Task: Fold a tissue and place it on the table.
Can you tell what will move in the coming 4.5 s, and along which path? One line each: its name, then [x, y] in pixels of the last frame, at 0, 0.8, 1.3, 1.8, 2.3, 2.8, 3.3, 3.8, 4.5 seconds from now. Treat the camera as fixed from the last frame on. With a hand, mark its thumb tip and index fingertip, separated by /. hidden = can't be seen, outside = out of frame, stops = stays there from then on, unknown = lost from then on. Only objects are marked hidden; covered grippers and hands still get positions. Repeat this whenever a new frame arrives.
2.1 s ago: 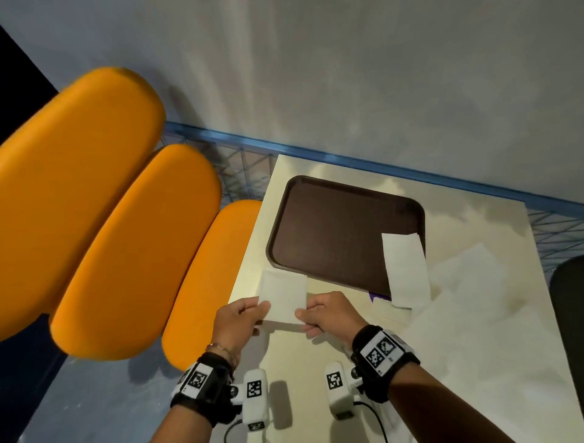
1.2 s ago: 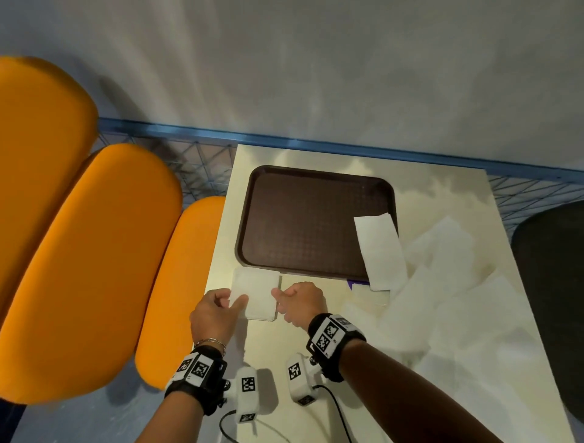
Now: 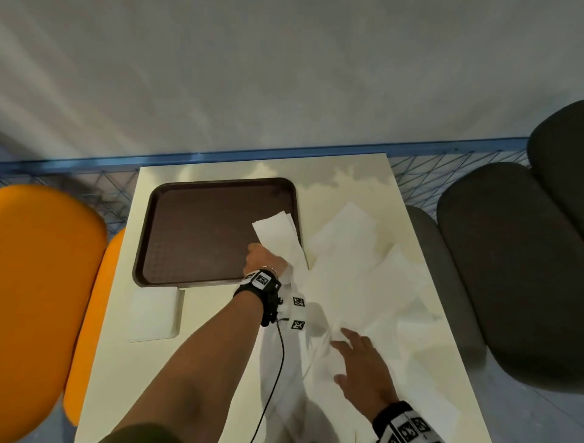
white paper tissue: [281, 245] [314, 350] [297, 381] [284, 376] [309, 378] [312, 376] [305, 403] [299, 353] [307, 382]
left hand: [285, 263]/[264, 257] [304, 371]/[307, 351] [288, 408]/[294, 384] [282, 409]/[285, 378] [292, 390]/[285, 365] [298, 371]/[281, 317] [267, 374]/[267, 330] [325, 432]/[291, 346] [294, 362]/[294, 352]
right hand: [329, 372]/[328, 335] [330, 349]/[317, 330] [315, 379]/[321, 362] [307, 370]/[306, 370] [354, 347]/[359, 349] [333, 368]/[334, 347] [351, 369]/[330, 370] [334, 323]/[311, 328] [323, 349]/[317, 330]

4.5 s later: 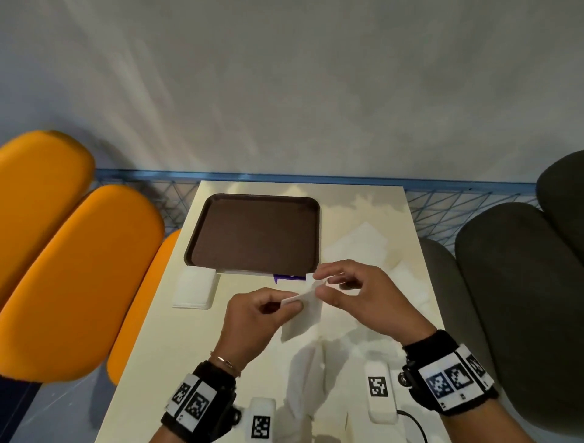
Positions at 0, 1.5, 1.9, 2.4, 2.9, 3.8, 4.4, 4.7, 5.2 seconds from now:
white paper tissue: [303, 311] [227, 282] [232, 276] [239, 274] [251, 277] [265, 292] [253, 306] [229, 300] [193, 286]
left hand: [296, 304]/[297, 296] [204, 263]/[197, 240] [205, 261]/[202, 246] [212, 256]/[211, 244] [224, 261]/[231, 256] [236, 265]/[240, 264] [225, 284]/[229, 284] [203, 279]/[207, 280] [182, 291]/[182, 295]
right hand: [316, 287]/[314, 277] [231, 257]/[239, 259] [236, 254]/[244, 255] [241, 253]/[248, 248] [246, 251]/[249, 253] [282, 258]/[280, 262] [266, 302]/[272, 306] [241, 307]/[248, 306] [206, 295]/[209, 297]

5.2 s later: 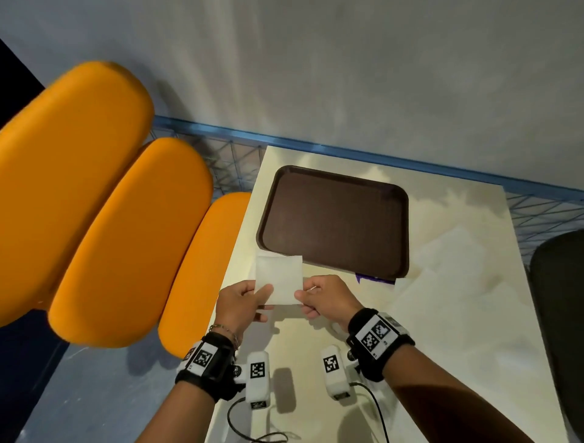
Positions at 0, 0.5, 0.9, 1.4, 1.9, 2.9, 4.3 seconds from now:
white paper tissue: hidden hidden hidden [427, 411] [459, 405] [430, 411] [475, 422]
left hand: [270, 285]/[268, 288] [263, 274]/[257, 275] [309, 295]/[299, 286] [417, 381]/[401, 383] [429, 388]/[414, 386] [391, 367]/[407, 354] [457, 374]/[454, 356]
right hand: [298, 295]/[300, 296] [356, 340]/[359, 326] [404, 387]/[408, 352] [451, 397]/[435, 368] [478, 427]/[475, 402] [464, 385]/[452, 374] [482, 382]/[477, 371]

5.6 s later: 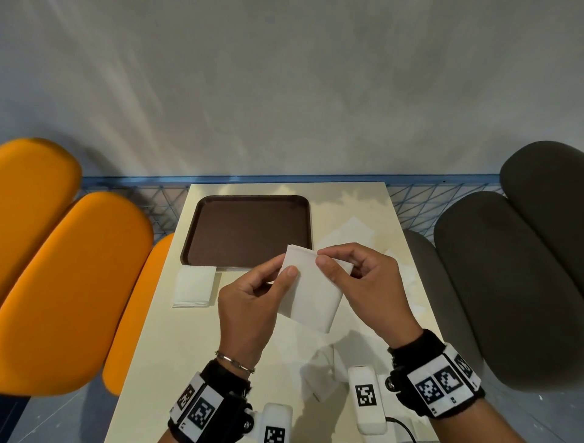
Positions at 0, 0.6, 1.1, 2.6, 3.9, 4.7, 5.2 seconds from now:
white paper tissue: [313, 289] [300, 296] [279, 307] [272, 314] [195, 286] stops
white paper tissue: hidden hidden hidden hidden hidden [360, 372] [353, 342]
left hand: [290, 270]/[285, 254] [277, 267]/[279, 260] [255, 267]/[260, 270] [243, 288]/[247, 290] [198, 283]/[177, 279] [350, 355]/[334, 351] [348, 342]/[342, 346]
right hand: [325, 260]/[325, 255] [310, 268]/[308, 260] [302, 284]/[305, 267] [283, 319]/[286, 295] [332, 351]/[341, 323] [372, 377]/[386, 350] [369, 360]/[372, 328]

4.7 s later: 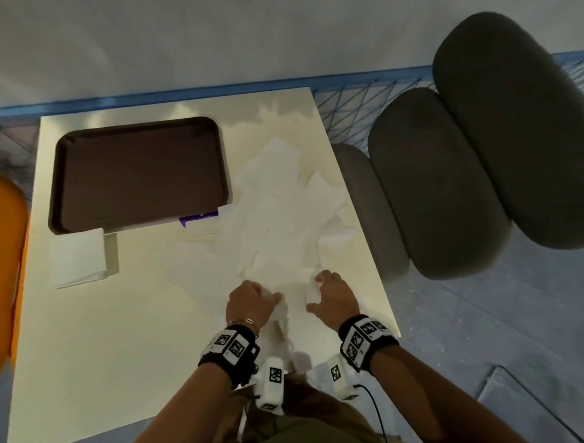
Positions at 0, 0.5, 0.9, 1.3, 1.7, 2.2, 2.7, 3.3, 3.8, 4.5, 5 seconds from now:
white paper tissue: [294, 306] [281, 282] [263, 315] [262, 295] [254, 308] [264, 347] [270, 335] [267, 301] [261, 296] [256, 305] [249, 306]
left hand: [280, 294]/[264, 293] [274, 285]/[269, 288] [254, 306]/[264, 296] [289, 347]/[245, 268] [237, 284]/[242, 291] [255, 298]/[264, 299] [258, 309]/[253, 302] [226, 291]/[227, 277] [224, 288]/[216, 277] [214, 288]/[214, 265] [198, 273]/[207, 272]
right hand: [305, 307]/[318, 278] [299, 296]/[301, 262] [286, 292]/[276, 288] [271, 276]/[280, 274] [285, 299]/[293, 298] [287, 336]/[287, 329] [291, 314]/[303, 303] [288, 270]/[290, 264] [276, 276]/[272, 263] [269, 273]/[267, 265] [267, 273]/[268, 255]

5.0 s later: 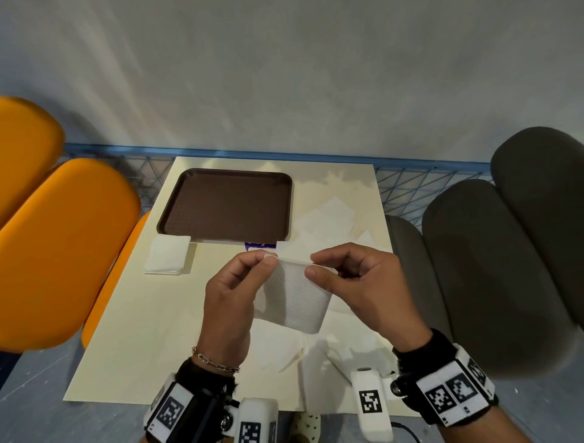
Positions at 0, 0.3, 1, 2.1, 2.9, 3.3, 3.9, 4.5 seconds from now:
white paper tissue: [294, 295] [290, 297] [255, 289] [167, 251] stops
white paper tissue: hidden hidden hidden hidden [337, 363] [337, 363] [340, 347] [331, 325]
left hand: [267, 259]/[273, 260] [259, 261]/[267, 265] [238, 260]/[240, 260] [151, 247]/[152, 251] [282, 329]/[279, 332] [325, 348]/[314, 356] [320, 362]/[309, 346] [313, 324]/[310, 325]
right hand: [312, 272]/[316, 258] [323, 266]/[326, 249] [273, 278]/[278, 255] [227, 293]/[230, 275] [333, 361]/[365, 335] [352, 344]/[369, 318] [347, 342]/[356, 333] [348, 322]/[343, 332]

